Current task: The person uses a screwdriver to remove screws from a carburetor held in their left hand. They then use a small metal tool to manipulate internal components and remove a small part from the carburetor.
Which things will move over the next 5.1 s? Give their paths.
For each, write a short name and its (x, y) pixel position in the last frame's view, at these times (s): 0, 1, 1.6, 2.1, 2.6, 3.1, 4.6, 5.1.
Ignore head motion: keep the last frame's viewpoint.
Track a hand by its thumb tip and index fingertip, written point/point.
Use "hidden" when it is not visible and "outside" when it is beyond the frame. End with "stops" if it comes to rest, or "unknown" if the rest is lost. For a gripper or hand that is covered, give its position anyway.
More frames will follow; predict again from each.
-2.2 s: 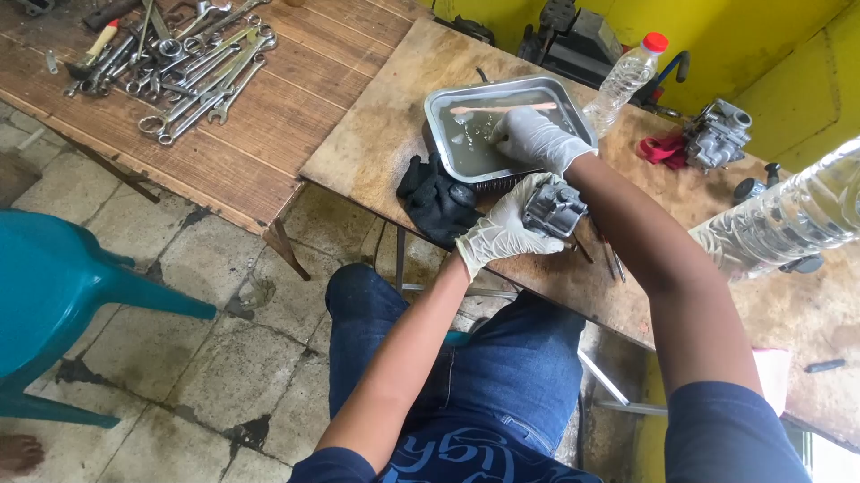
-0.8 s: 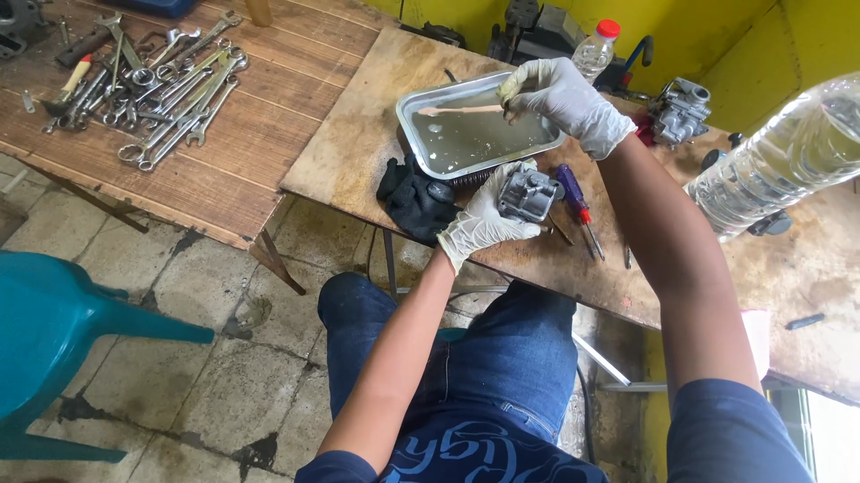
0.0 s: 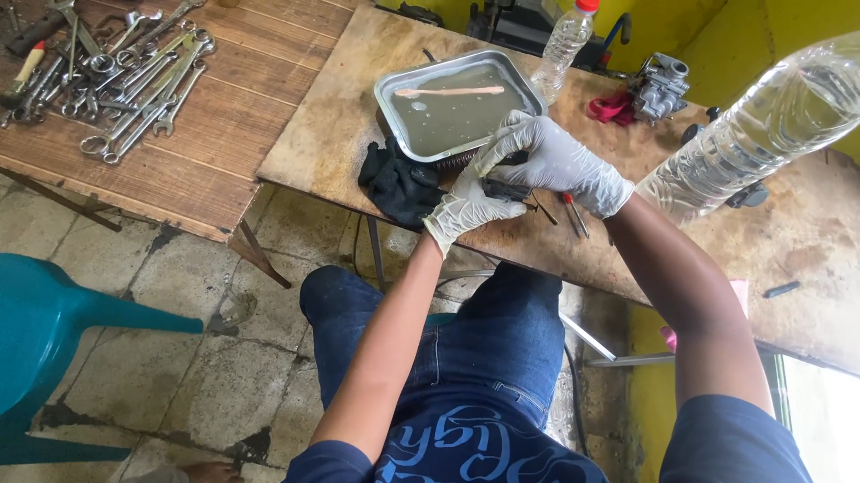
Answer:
purple and red screwdriver: (568, 203) (568, 203) (568, 203) (562, 189) (589, 142) (617, 110) (506, 163) (507, 156)
left hand: (533, 203)/(521, 143) (531, 202)/(524, 149) (531, 203)/(527, 153) (525, 196)/(518, 146) (528, 201)/(517, 146) (526, 206)/(516, 147) (528, 182)/(529, 145) (527, 204)/(526, 138)
right hand: (483, 178)/(484, 171) (492, 182)/(488, 180) (533, 133)/(519, 130) (549, 167)/(560, 161) (595, 129)/(601, 113) (646, 82)/(668, 67) (513, 149)/(529, 115) (512, 125)/(526, 74)

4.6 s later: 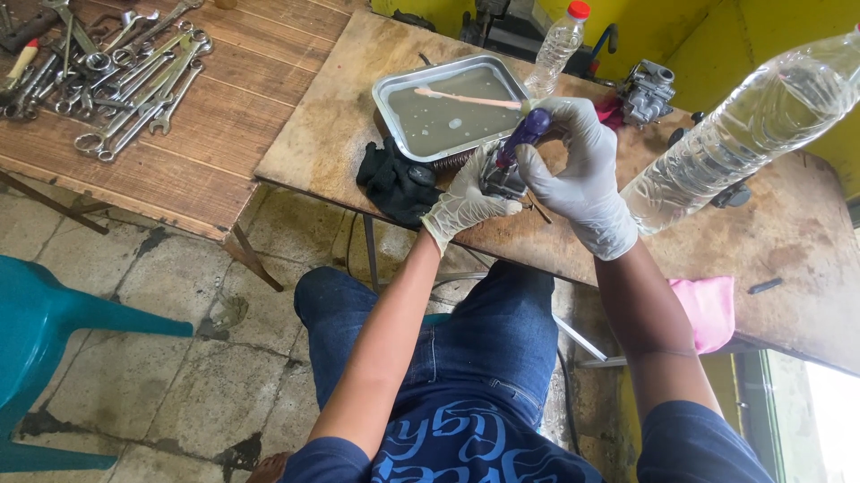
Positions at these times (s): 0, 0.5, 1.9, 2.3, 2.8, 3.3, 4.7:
purple and red screwdriver: (521, 138) (538, 114) (551, 106) (559, 106) (557, 107) (549, 110) (583, 112)
left hand: (525, 178)/(526, 143) (524, 200)/(522, 137) stops
right hand: (513, 143)/(529, 110) (514, 119)/(527, 70) (499, 108)/(499, 64) (488, 110)/(508, 59) (496, 107)/(507, 53) (514, 103)/(501, 54) (514, 103)/(511, 55)

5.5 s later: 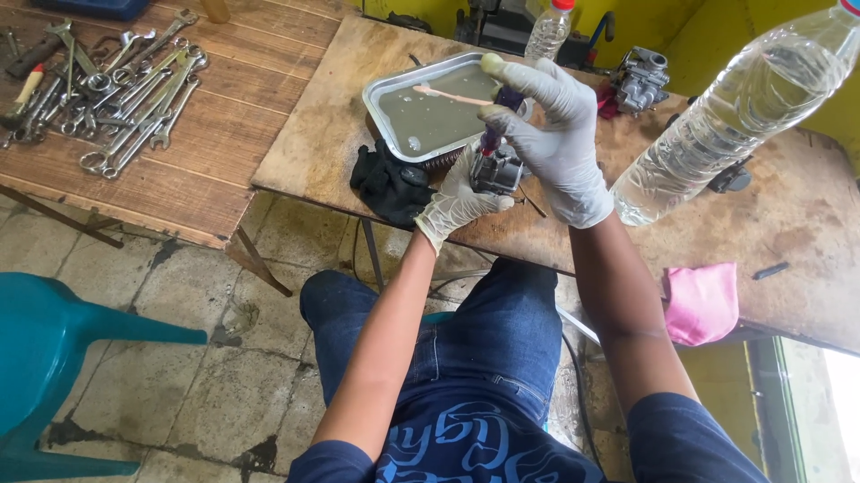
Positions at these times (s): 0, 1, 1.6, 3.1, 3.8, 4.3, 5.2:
purple and red screwdriver: (500, 118) (494, 121) (497, 125) (500, 119) (491, 130) (476, 124) (493, 138)
left hand: (517, 199)/(510, 146) (517, 200)/(507, 155) (515, 200)/(507, 157) (517, 198)/(508, 151) (517, 201)/(511, 153) (477, 147)/(501, 150) (480, 145)/(505, 147)
right hand: (476, 110)/(491, 60) (495, 95)/(488, 55) (478, 102)/(491, 63) (503, 105)/(491, 57) (477, 121)/(479, 84) (477, 107)/(450, 86) (494, 67)/(511, 98)

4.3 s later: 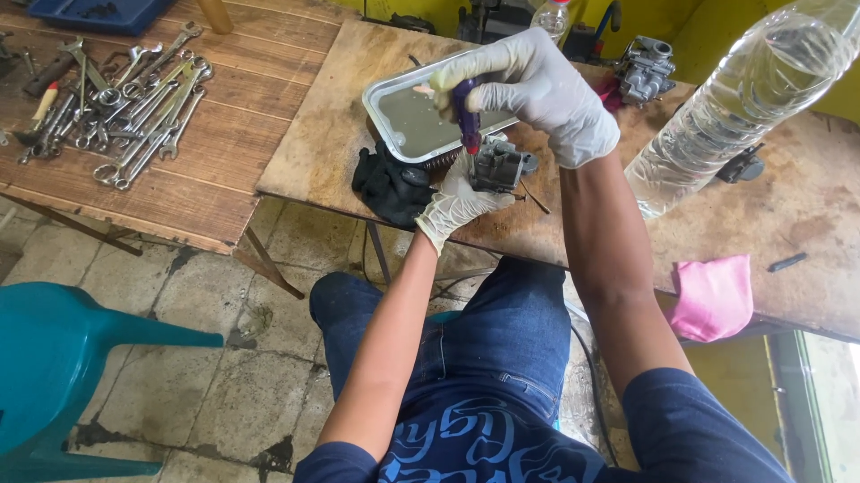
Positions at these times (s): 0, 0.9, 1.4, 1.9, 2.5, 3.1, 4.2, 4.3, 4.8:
purple and red screwdriver: (468, 121) (485, 134) (489, 135) (531, 107) (572, 122) (523, 116) (593, 62) (598, 60) (524, 100)
left hand: (478, 143)/(503, 146) (482, 142)/(507, 143) (482, 141)/(502, 140) (512, 196)/(503, 140) (519, 192)/(505, 137) stops
right hand: (467, 104)/(440, 84) (483, 63)/(502, 93) (486, 31)/(497, 86) (539, 16)/(537, 63) (586, 74)/(577, 81) (512, 128)/(512, 104) (583, 55)/(629, 8) (606, 41)/outside (517, 101)/(539, 31)

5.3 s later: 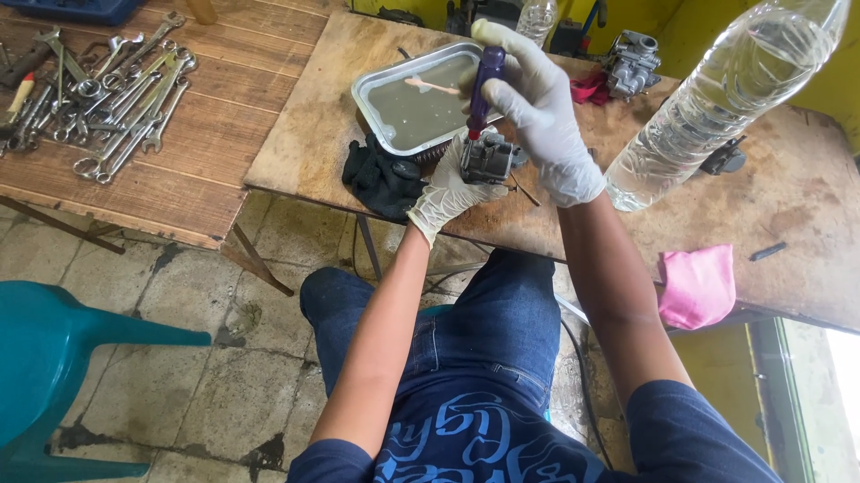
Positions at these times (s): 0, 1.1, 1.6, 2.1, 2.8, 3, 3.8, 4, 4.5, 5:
grey metal carburetor: (488, 158) (486, 155) (488, 156) (488, 155) (473, 147) (444, 140) (412, 142) (412, 143) (403, 144) (391, 147)
purple and red screwdriver: (481, 97) (502, 122) (483, 149) (590, 98) (535, 148) (540, 147) (558, 142) stops
metal coil spring: (430, 154) (430, 154) (430, 154) (430, 154) (430, 154) (430, 154) (430, 154) (430, 154) (453, 155) (484, 136)
left hand: (473, 130)/(494, 131) (506, 187)/(493, 139) (511, 185)/(496, 139) (507, 183)/(491, 135) (500, 170)/(467, 125) (468, 140)/(442, 122) (396, 142)/(401, 134) (395, 140)/(401, 132) (376, 141)/(402, 123) (362, 153)/(398, 122)
right hand: (487, 87)/(479, 31) (446, 37)/(490, 63) (455, 28)/(493, 92) (663, 19)/(636, 69) (526, 141)/(523, 148) (516, 148)/(519, 152) (475, 157)/(485, 140) (466, 159)/(470, 139) (463, 170)/(462, 147) (500, 153)/(508, 138)

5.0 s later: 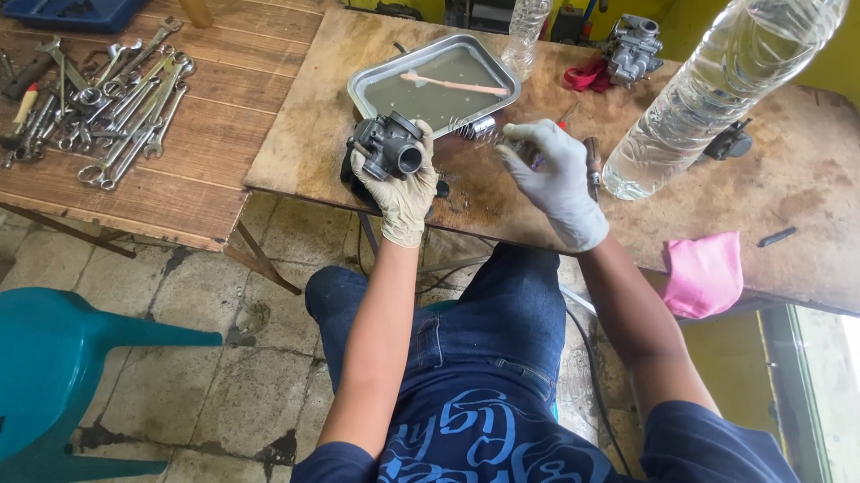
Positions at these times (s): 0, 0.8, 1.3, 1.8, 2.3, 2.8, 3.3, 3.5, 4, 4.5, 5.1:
grey metal carburetor: (388, 145) (394, 146) (389, 149) (393, 145) (393, 146) (392, 146) (392, 147) (393, 146) (400, 143) (406, 144) (407, 143)
metal coil spring: (480, 131) (430, 170) (421, 169) (418, 163) (418, 163) (414, 163) (417, 165) (417, 165) hidden hidden hidden
shiny metal slide cylinder: (482, 126) (482, 126) (482, 126) (482, 126) (485, 126) (469, 148) (446, 183) (439, 181) (428, 165) (438, 166) (446, 164)
left hand: (359, 152)/(394, 120) (358, 147)/(391, 116) (358, 150)/(398, 121) (355, 148)/(394, 118) (356, 149)/(393, 117) (359, 150)/(398, 120) (361, 149)/(397, 119) (363, 149)/(395, 118) (373, 145)/(401, 121) (382, 141)/(395, 125) (384, 142)/(394, 130)
right hand: (497, 148)/(504, 133) (439, 183)/(439, 169) (428, 187)/(428, 159) (508, 133)/(517, 125) (468, 137)/(496, 132) (458, 162)/(486, 154) (450, 192)/(462, 195) (448, 193)/(458, 193) (446, 176)/(449, 182) (448, 180)/(451, 179) (445, 175)/(453, 162)

